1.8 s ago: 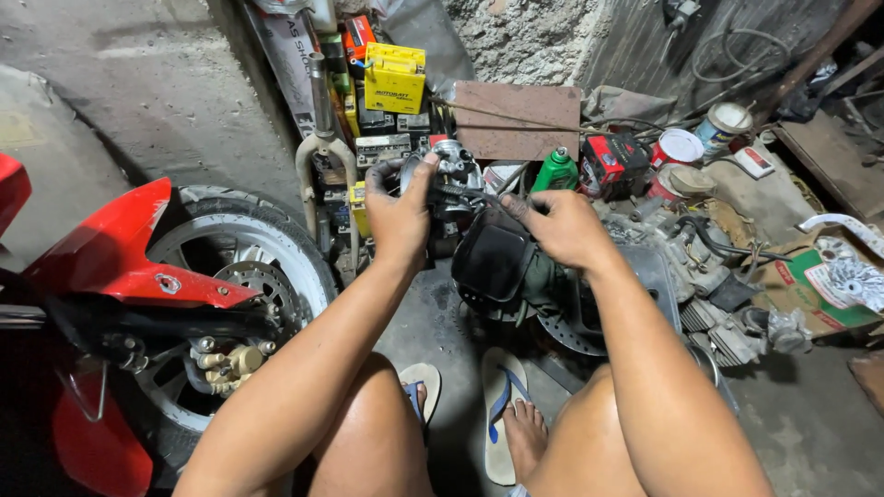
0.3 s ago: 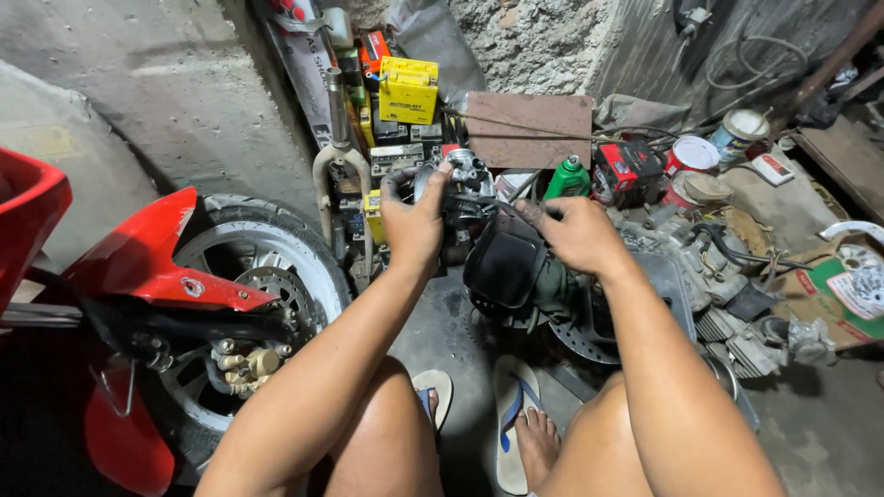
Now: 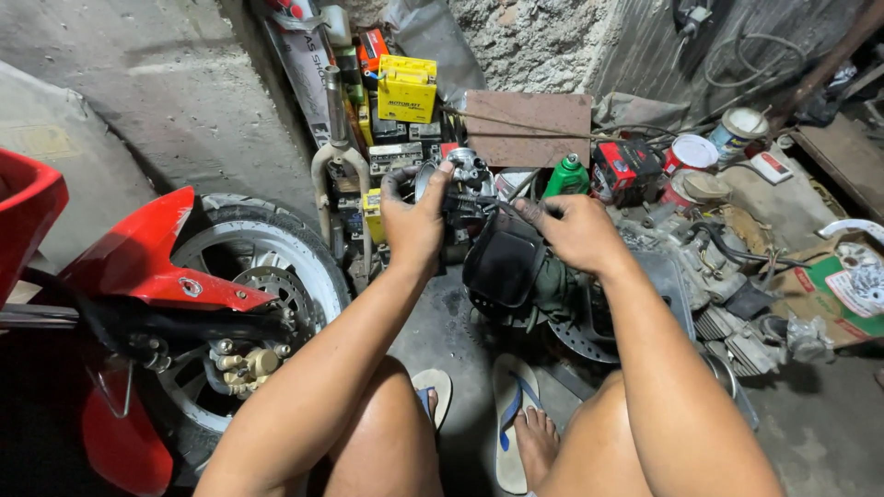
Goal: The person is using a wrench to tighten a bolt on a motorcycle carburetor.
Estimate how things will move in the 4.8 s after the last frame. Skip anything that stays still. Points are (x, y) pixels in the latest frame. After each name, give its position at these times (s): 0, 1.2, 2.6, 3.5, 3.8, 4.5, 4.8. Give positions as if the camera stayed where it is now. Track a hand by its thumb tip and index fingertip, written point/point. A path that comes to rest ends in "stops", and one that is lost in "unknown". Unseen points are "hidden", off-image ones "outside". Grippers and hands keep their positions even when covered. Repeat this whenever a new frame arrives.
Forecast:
right hand: (517, 204)/(543, 235) (504, 205)/(530, 237) (506, 208)/(532, 240) (496, 210)/(514, 241) (510, 213)/(534, 240) (504, 208)/(529, 240) (511, 206)/(538, 236)

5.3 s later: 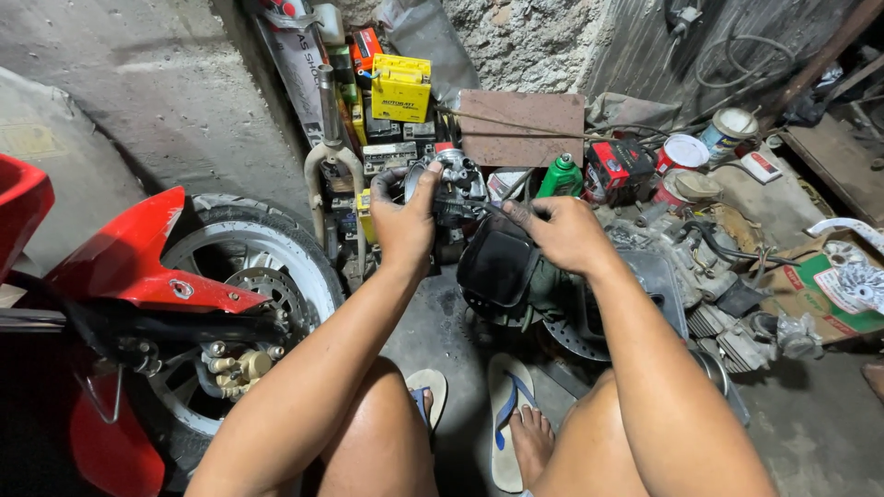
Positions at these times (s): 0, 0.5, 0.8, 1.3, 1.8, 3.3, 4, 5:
dark toothbrush: (488, 207) (484, 211) (485, 212) (484, 215) (484, 214) (473, 208) (496, 196) (510, 178)
left hand: (435, 165)/(403, 172) (433, 166)/(402, 173) (432, 169)/(400, 176) (435, 168)/(405, 176) (435, 168)/(405, 176) (414, 162)/(390, 166) (423, 162)/(403, 168) (412, 159)/(394, 168)
right hand: (504, 206)/(533, 238) (502, 211)/(527, 243) (496, 213)/(522, 246) (495, 213)/(519, 245) (495, 212)/(519, 243) (487, 206)/(513, 242) (513, 197)/(536, 231) (525, 183)/(541, 211)

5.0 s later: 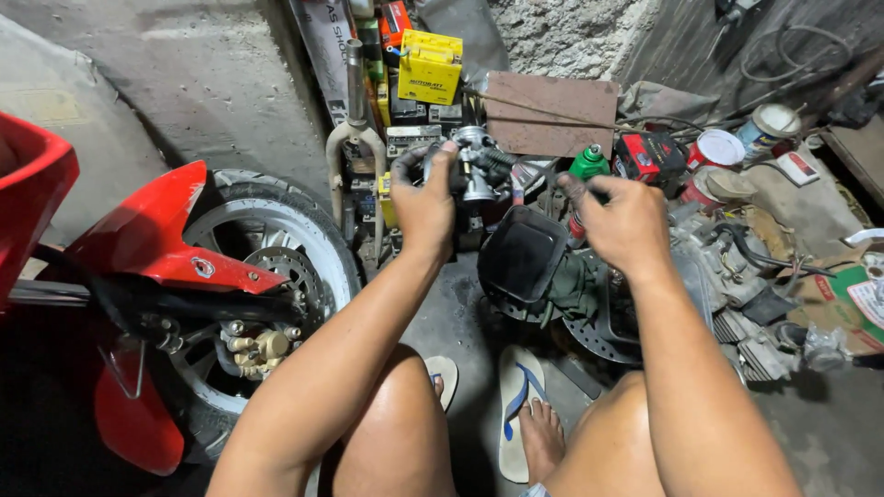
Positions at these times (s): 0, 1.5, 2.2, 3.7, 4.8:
silver metal carburetor: (467, 163) (462, 173) (466, 175) (489, 172) (515, 182)
dark toothbrush: (544, 173) (554, 164) (552, 160) (582, 132) (586, 139)
left hand: (442, 147)/(421, 154) (435, 147)/(422, 156) (439, 151)/(423, 156) (459, 157)/(440, 134) (505, 163)/(491, 166)
right hand: (561, 179)/(575, 209) (573, 173)/(600, 195) (542, 187)/(551, 192) (530, 175)/(529, 181) (548, 171)/(550, 171)

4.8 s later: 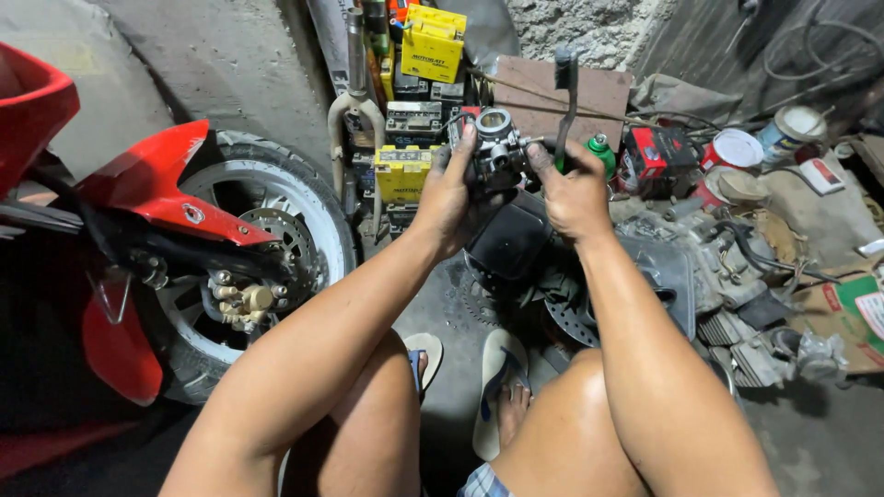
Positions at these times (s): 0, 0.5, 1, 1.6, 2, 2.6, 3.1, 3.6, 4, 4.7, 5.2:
silver metal carburetor: (493, 152) (490, 136) (461, 149) (455, 159) (449, 156) (453, 160) (460, 163) (459, 163) (465, 169) (453, 166) (462, 169)
dark toothbrush: (568, 113) (553, 194) (541, 231) (561, 173) (534, 188) (533, 191) (552, 226) (569, 177) (524, 166) (519, 169) (501, 164)
left hand: (476, 126)/(473, 136) (493, 117)/(462, 127) (469, 136)/(444, 144) (462, 156)/(417, 147) (466, 166)/(415, 144) (469, 172)/(421, 139) (455, 152)/(427, 143) (451, 157)/(432, 148) (473, 170)/(441, 148) (477, 186)/(440, 138) (489, 191)/(455, 142)
right hand: (529, 145)/(532, 144) (578, 207)/(582, 205) (560, 237)/(568, 227) (579, 184)/(613, 203) (550, 203)/(578, 193) (555, 198)/(573, 203) (570, 231)/(578, 229) (590, 201)/(591, 184) (556, 185)/(557, 182) (543, 192)/(550, 189) (526, 190)/(530, 188)

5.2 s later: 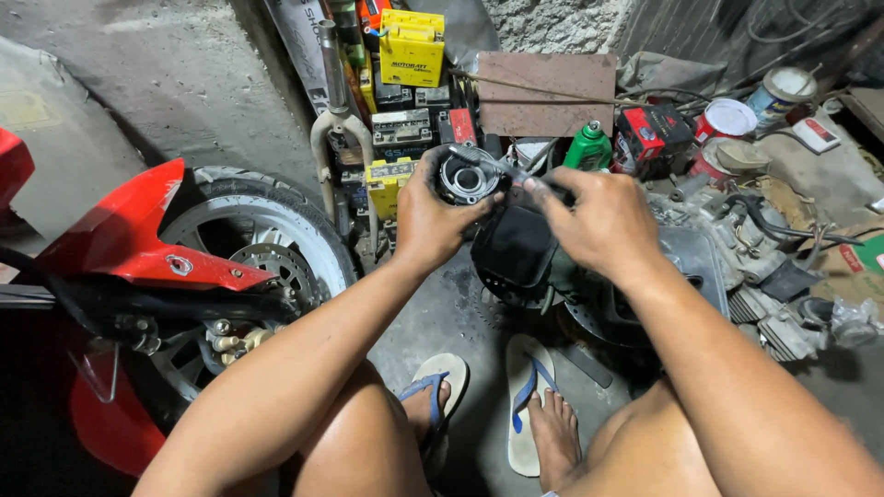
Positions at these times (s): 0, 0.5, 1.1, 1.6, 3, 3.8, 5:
silver metal carburetor: (467, 178) (466, 174) (458, 175) (460, 180) (451, 176) (450, 174) (483, 167)
dark toothbrush: (508, 168) (528, 158) (524, 169) (514, 169) (519, 170) (512, 180) (515, 131)
left hand: (499, 199)/(455, 151) (495, 198)/(452, 148) (466, 163)/(427, 152) (451, 157)/(434, 153) (455, 161)/(423, 156) (453, 166)/(414, 156) (494, 169)/(449, 155)
right hand: (539, 193)/(543, 190) (563, 185)/(562, 179) (556, 188)/(556, 185) (548, 184)/(551, 180) (555, 188)/(561, 185) (554, 197)/(559, 197) (506, 200)/(523, 177)

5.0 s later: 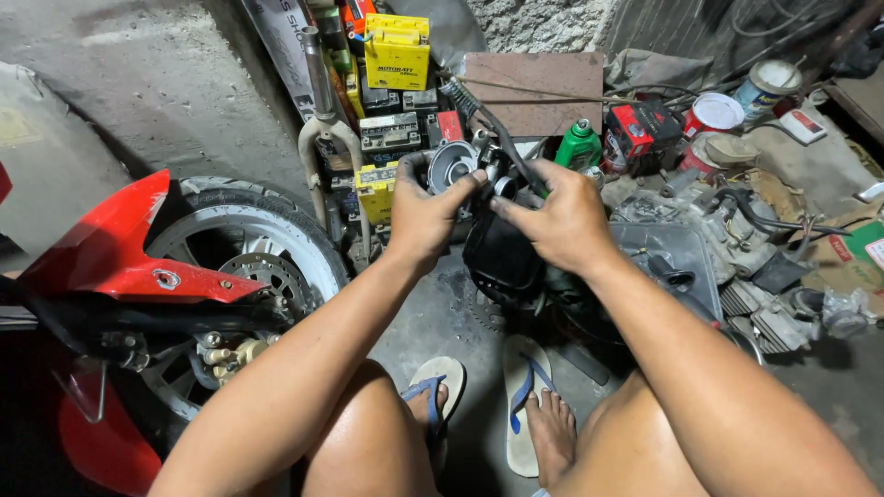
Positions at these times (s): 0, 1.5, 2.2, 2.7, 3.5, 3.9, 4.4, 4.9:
silver metal carburetor: (470, 171) (479, 181) (467, 163) (468, 182) (462, 180) (448, 170) (454, 172) (463, 173)
dark toothbrush: (500, 134) (526, 108) (508, 114) (485, 123) (543, 187) (544, 232) (556, 169) (524, 171)
left hand: (480, 172)/(435, 159) (457, 163)/(469, 161) (469, 162)/(450, 159) (485, 168)/(469, 164) (463, 170)/(445, 182) (447, 145)/(428, 167) (463, 149)/(436, 164) (466, 161)/(427, 172)
right hand: (494, 203)/(510, 180) (478, 177)/(503, 176) (482, 172)/(521, 181) (482, 173)/(488, 194) (557, 213)/(562, 211) (562, 234)/(574, 238) (599, 195)/(590, 182) (562, 190)/(555, 181)

